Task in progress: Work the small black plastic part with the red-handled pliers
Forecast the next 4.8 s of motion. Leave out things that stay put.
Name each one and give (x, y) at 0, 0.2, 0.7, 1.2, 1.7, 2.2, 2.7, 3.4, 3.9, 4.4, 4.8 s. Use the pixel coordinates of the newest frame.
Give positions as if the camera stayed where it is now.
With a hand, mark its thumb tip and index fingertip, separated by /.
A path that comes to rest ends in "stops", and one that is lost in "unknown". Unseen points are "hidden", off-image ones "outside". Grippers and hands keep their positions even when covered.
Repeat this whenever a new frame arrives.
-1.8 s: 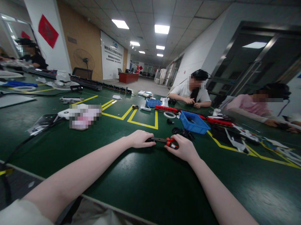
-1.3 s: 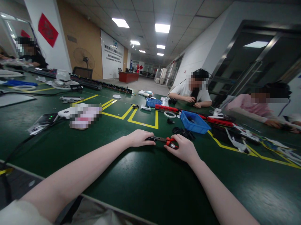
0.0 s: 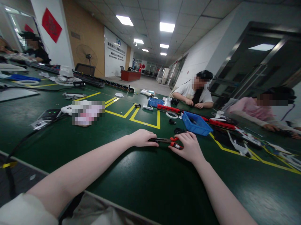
left hand: (159, 146)/(155, 141) (158, 145)/(155, 141) (159, 146)/(155, 141) (159, 146)/(155, 141) (159, 145)/(155, 141) (158, 145)/(154, 141) (159, 145)/(161, 138) (158, 144)/(161, 132) (158, 147)/(158, 141) (158, 146)/(154, 141) (157, 145)/(154, 140)

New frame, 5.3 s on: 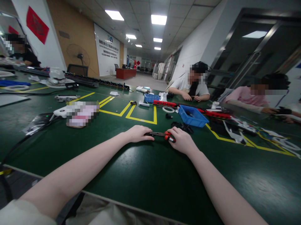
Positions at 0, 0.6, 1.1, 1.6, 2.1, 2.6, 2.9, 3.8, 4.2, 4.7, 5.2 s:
left hand: (154, 139)/(150, 136) (154, 141)/(152, 136) (154, 140)/(153, 136) (154, 139)/(158, 131) (154, 139)/(156, 133) (154, 137)/(155, 132) (153, 137)/(156, 131) (154, 136)/(156, 131) (154, 137)/(155, 132) (153, 135)/(157, 127) (153, 134)/(157, 128)

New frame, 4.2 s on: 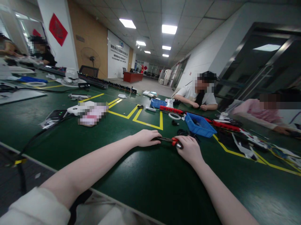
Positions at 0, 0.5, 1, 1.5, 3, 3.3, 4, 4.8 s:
right hand: (179, 144)/(174, 138) (177, 144)/(176, 141) (176, 144)/(177, 142) (178, 144)/(177, 140) (178, 144)/(177, 139) (176, 145)/(175, 141) (178, 144)/(177, 139) (170, 147)/(174, 142)

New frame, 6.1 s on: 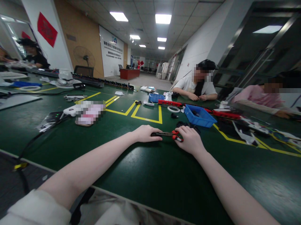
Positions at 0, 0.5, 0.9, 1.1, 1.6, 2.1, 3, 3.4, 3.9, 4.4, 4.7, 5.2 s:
left hand: (162, 139)/(163, 133) (161, 140)/(163, 130) (161, 141)/(163, 134) (159, 140)/(164, 133) (161, 135)/(164, 129) (161, 136)/(161, 135) stops
right hand: (176, 137)/(175, 132) (176, 137)/(175, 132) (176, 138)/(175, 132) (176, 138)/(174, 134) (176, 137)/(175, 133) (176, 140)/(174, 135) (175, 137)/(175, 132) (171, 138)/(175, 132) stops

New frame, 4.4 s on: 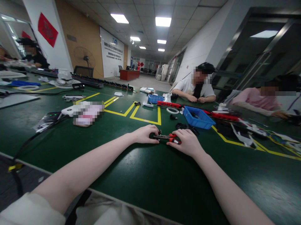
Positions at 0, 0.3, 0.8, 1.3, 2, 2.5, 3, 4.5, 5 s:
left hand: (158, 143)/(157, 138) (158, 143)/(157, 138) (159, 143)/(158, 137) (158, 143)/(157, 137) (159, 141)/(157, 134) (159, 142)/(157, 132) (160, 142)/(155, 137) (154, 141)/(153, 139) (154, 140)/(156, 137)

